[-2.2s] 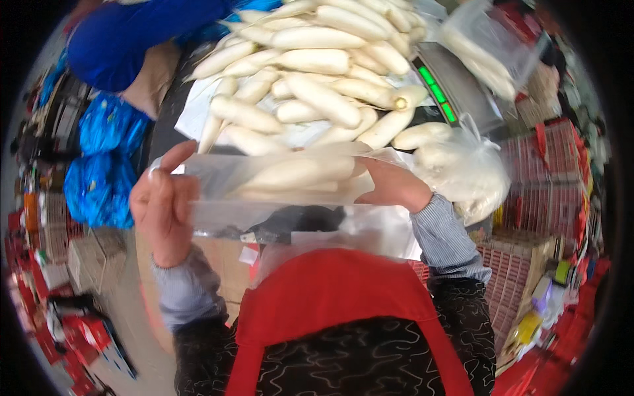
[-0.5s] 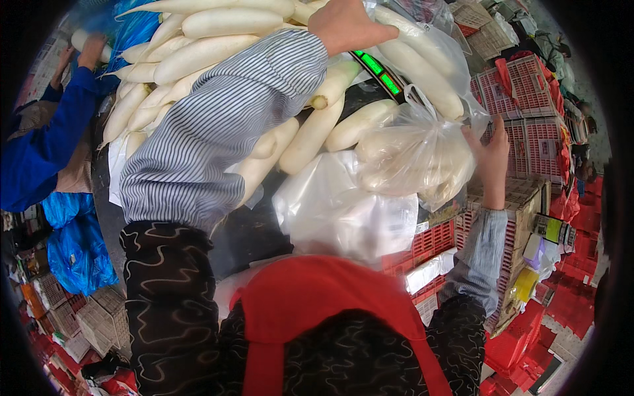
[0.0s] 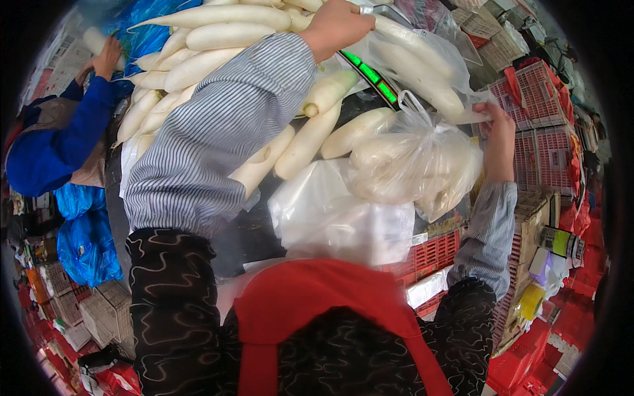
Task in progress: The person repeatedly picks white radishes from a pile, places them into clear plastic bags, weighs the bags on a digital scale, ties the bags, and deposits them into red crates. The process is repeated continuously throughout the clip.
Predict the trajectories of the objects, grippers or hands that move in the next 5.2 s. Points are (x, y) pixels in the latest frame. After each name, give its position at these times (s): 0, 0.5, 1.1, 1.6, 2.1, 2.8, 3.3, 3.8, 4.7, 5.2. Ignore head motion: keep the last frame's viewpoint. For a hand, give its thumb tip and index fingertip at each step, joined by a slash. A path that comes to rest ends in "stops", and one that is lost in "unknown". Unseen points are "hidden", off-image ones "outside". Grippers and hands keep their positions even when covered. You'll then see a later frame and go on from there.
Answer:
clear plastic bag of radishes: (421, 67) (367, 165) (234, 288) (246, 270) (238, 270) (142, 264) (149, 243) stops
clear plastic bag for radishes: hidden hidden hidden hidden hidden (326, 217) (289, 237) (204, 243) (249, 236) (223, 246)

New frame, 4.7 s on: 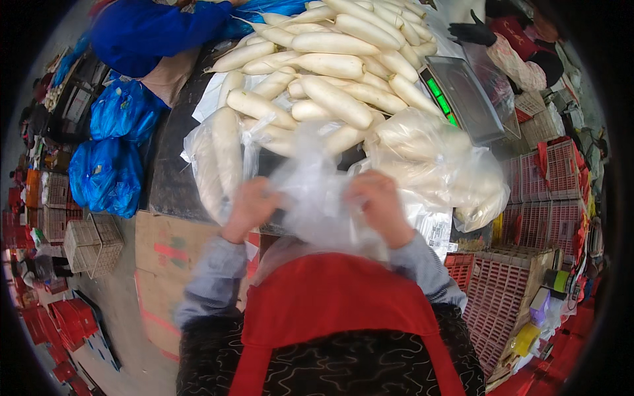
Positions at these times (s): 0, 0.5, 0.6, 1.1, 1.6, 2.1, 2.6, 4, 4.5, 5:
clear plastic bag for radishes: (315, 193) (282, 196) (277, 203) (306, 187) (298, 208) (264, 191) (264, 195) (406, 121) (506, 87) (504, 93)
white radish: (335, 101) (335, 101) (325, 96) (281, 164) (299, 200) (295, 197) (289, 193) hidden hidden hidden
white radish: (272, 138) (272, 138) (272, 138) (272, 138) (271, 138) (266, 181) (256, 203) hidden hidden hidden
left hand: (276, 194)/(269, 190) (252, 210)/(251, 185) (244, 216)/(241, 193) (266, 176)/(269, 167) (262, 196)/(253, 186) (214, 145)/(224, 149) (223, 162)/(233, 167) unknown
right hand: (359, 185)/(367, 192) (328, 136)/(335, 112) (333, 118)/(344, 90) (297, 193)/(295, 156) (276, 151)/(284, 133) (286, 204)/(286, 171) (270, 130)/(277, 109) (536, 113)/(524, 92) unknown

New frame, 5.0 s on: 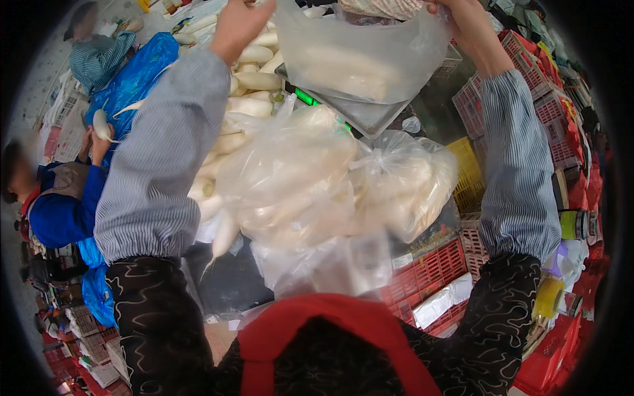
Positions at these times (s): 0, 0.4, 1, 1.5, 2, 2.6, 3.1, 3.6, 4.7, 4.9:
clear plastic bag for radishes: (357, 57) (340, 63) (340, 63) (363, 68) (222, 299) (231, 318) (234, 323) (256, 303) (253, 329) (259, 330)
clear bag of white radishes: (302, 213) (302, 213) (302, 213) (302, 213) (302, 213) (302, 213) (302, 213) (302, 213) (293, 194) (290, 208)
clear bag of long radishes: (285, 158) (300, 165) (278, 178) hidden hidden (225, 223) (225, 223) (222, 213) (230, 299) (240, 292)
left hand: (273, 7)/(260, 11) (298, 150)/(285, 137) (253, 168)/(243, 165) outside/(346, 4) (129, 187)/(130, 145) (175, 279)/(175, 279) (213, 295)/(218, 283) (249, 308)/(249, 283) (252, 327)/(247, 320) (249, 316)/(244, 308)
right hand: outside (416, 107)/(422, 115) (378, 177)/(381, 172) (434, 18)/(417, 11) outside (266, 317)/(268, 307) (227, 305)/(210, 286) (214, 256)/(212, 242) (310, 189)/(312, 179) (278, 177)/(283, 177)

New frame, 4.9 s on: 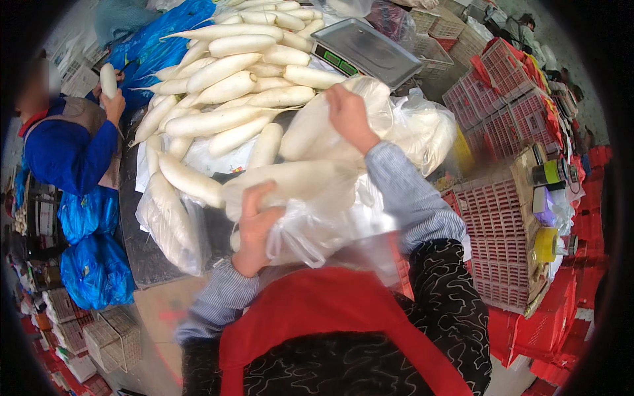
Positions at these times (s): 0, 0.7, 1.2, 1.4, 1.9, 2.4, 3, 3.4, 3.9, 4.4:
clear plastic bag for radishes: (302, 236) (315, 226) (316, 224) (316, 221) (332, 198) (316, 198) (405, 265) (420, 387) outside outside
knotted clear bag of radishes: (421, 134) (421, 134) (409, 132) (426, 138) (420, 150) (430, 216) (382, 373) outside outside outside
clear bag of white radishes: (335, 121) (343, 165) (338, 187) (336, 190) (345, 182) (338, 193) (390, 288) outside outside outside
clear bag of long radishes: (287, 188) (306, 146) (315, 148) (315, 149) (318, 147) (331, 140) (451, 227) (452, 385) outside outside
left hand: (289, 223)/(288, 208) (296, 198)/(296, 188) (294, 190)/(288, 189) (289, 191)/(284, 189) (295, 192)/(288, 188) (273, 178)/(269, 165) (435, 245)/(436, 238) (448, 387)/(445, 383) outside outside
right hand: (326, 96)/(329, 98) (295, 170)/(293, 171) (414, 102)/(414, 107) (474, 103)/(469, 115) (418, 118)/(421, 110) (473, 192)/(470, 192) (401, 392)/(403, 387) outside outside outside

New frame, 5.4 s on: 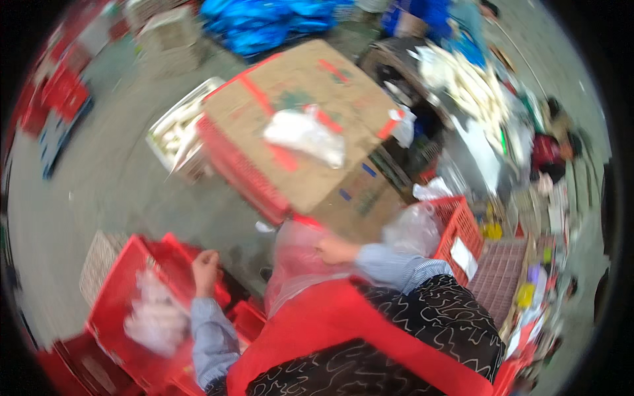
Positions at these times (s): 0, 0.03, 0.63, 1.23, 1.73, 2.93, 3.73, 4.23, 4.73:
clear plastic bag: hidden hidden (483, 149) (483, 149) (474, 114) (475, 110) (472, 101) (460, 93) (471, 113)
long tapered white radish: (450, 80) (450, 80) (450, 80) (450, 80) (450, 80) (450, 80) (450, 80) (446, 76) (520, 88)
left hand: (210, 255)/(212, 253) (223, 248)/(225, 246) (290, 145)/(266, 135) (408, 95)/(408, 85) (478, 100)/(477, 103) (475, 102)/(468, 102) (442, 75)/(440, 70) (442, 75)/(438, 71) (463, 92)/(459, 94)
right hand: (315, 257)/(313, 256) (323, 253)/(320, 252) (449, 182)/(447, 181) (484, 170)/(483, 173) (487, 123)/(486, 123) (477, 110)/(477, 115) (491, 109)/(491, 111) (443, 85)/(447, 85) (510, 90)/(511, 82)

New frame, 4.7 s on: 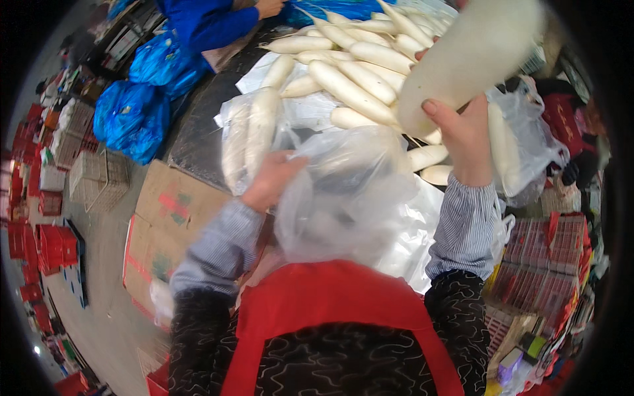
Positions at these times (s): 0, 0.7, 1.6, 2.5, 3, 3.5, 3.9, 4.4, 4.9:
clear plastic bag: (342, 198) (322, 213) (333, 218) (281, 220) (240, 233) (229, 239) (324, 206) (357, 210) (328, 198)
long tapered white radish: (468, 61) (345, 160) (354, 125) (151, 227) (84, 286) hidden hidden hidden hidden
thick white radish: (349, 91) (349, 91) (349, 91) (349, 91) (349, 91) (349, 91) (339, 89) (439, 95) (339, 201)
left hand: (306, 162)/(307, 163) (279, 160)/(283, 160) (302, 201)/(301, 206) (227, 248)/(232, 242) (199, 265)/(207, 262) (201, 237)/(210, 232) (272, 190)/(292, 182) (329, 163)/(328, 163) (282, 143)/(288, 144)
right hand: (423, 105)/(426, 55) (372, 192)/(343, 181) (372, 159)/(334, 137) (151, 225)/(156, 223) (96, 290)/(103, 287) (304, 91)/(315, 71) (354, 110)/(361, 92) (402, 165)/(404, 114) (357, 202)/(355, 190)

